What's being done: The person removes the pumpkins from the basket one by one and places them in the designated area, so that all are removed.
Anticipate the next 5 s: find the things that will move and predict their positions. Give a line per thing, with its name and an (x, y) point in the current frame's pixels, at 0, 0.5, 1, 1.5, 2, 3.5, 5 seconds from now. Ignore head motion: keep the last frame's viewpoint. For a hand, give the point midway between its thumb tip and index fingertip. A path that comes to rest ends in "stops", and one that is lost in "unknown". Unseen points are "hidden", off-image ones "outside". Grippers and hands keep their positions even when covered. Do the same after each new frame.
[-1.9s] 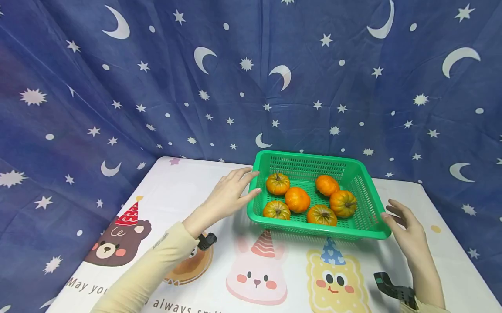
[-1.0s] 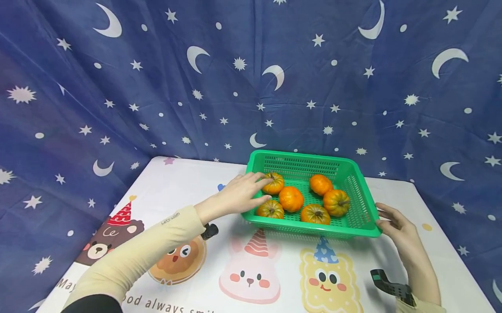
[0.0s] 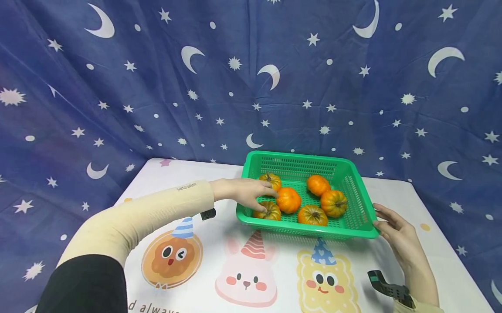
small orange-green pumpkin: (267, 213) (267, 213) (268, 213) (269, 213) (269, 212) (272, 202) (252, 184)
left hand: (271, 205) (269, 210) (267, 213) (269, 213) (269, 213) (274, 202) (255, 185)

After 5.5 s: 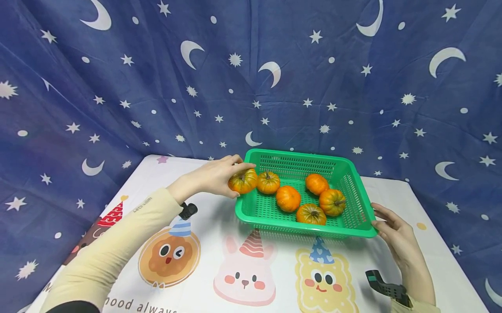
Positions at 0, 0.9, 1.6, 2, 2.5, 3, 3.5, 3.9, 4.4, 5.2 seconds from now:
small orange-green pumpkin: (243, 180) (224, 177) (222, 179) (221, 180) (220, 181) (220, 182) (223, 183) stops
left hand: (246, 181) (228, 177) (225, 180) (223, 181) (221, 182) (221, 183) (225, 184) (226, 183) (226, 182) (223, 176)

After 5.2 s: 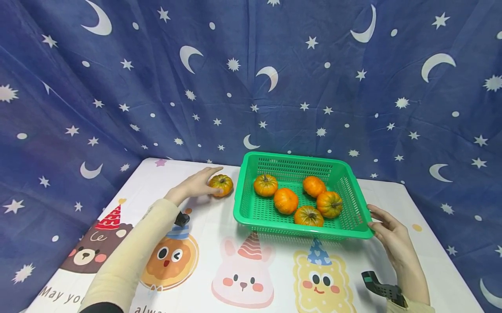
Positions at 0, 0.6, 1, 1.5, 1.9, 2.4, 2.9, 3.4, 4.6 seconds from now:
left hand: (221, 179) (222, 174) (225, 173) (231, 171) (238, 171) (250, 172) (261, 176) (267, 180) (270, 183)

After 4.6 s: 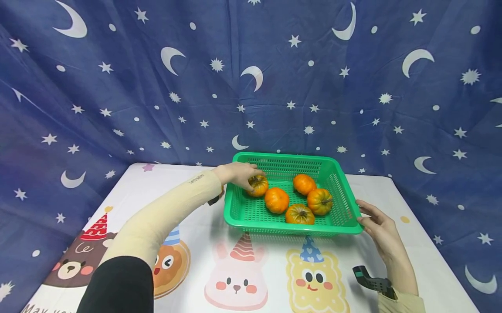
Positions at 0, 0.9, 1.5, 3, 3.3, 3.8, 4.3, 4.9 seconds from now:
small orange-green pumpkin: (256, 185) (257, 185) (258, 186) (257, 186) (258, 186) (258, 183) (257, 180) (252, 175)

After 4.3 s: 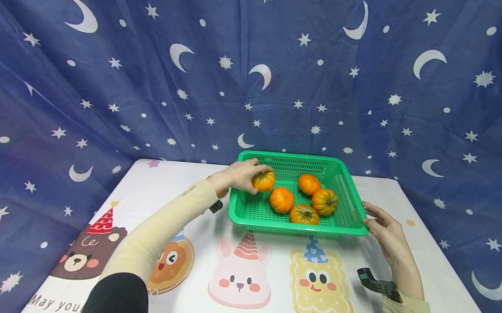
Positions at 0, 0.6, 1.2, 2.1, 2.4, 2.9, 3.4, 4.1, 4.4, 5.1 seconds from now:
small orange-green pumpkin: (263, 179) (258, 174) (249, 170) (225, 167) (214, 166) (204, 167) (197, 172) (192, 178) (192, 180) (192, 183)
left hand: (264, 181) (259, 176) (250, 172) (227, 168) (217, 167) (206, 169) (200, 173) (194, 178) (193, 180) (193, 183)

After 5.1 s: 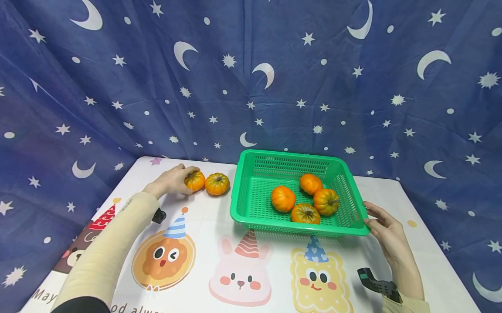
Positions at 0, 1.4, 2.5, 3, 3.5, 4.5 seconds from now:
left hand: (195, 181) (193, 179) (198, 174) (206, 171) (217, 171) (247, 172)

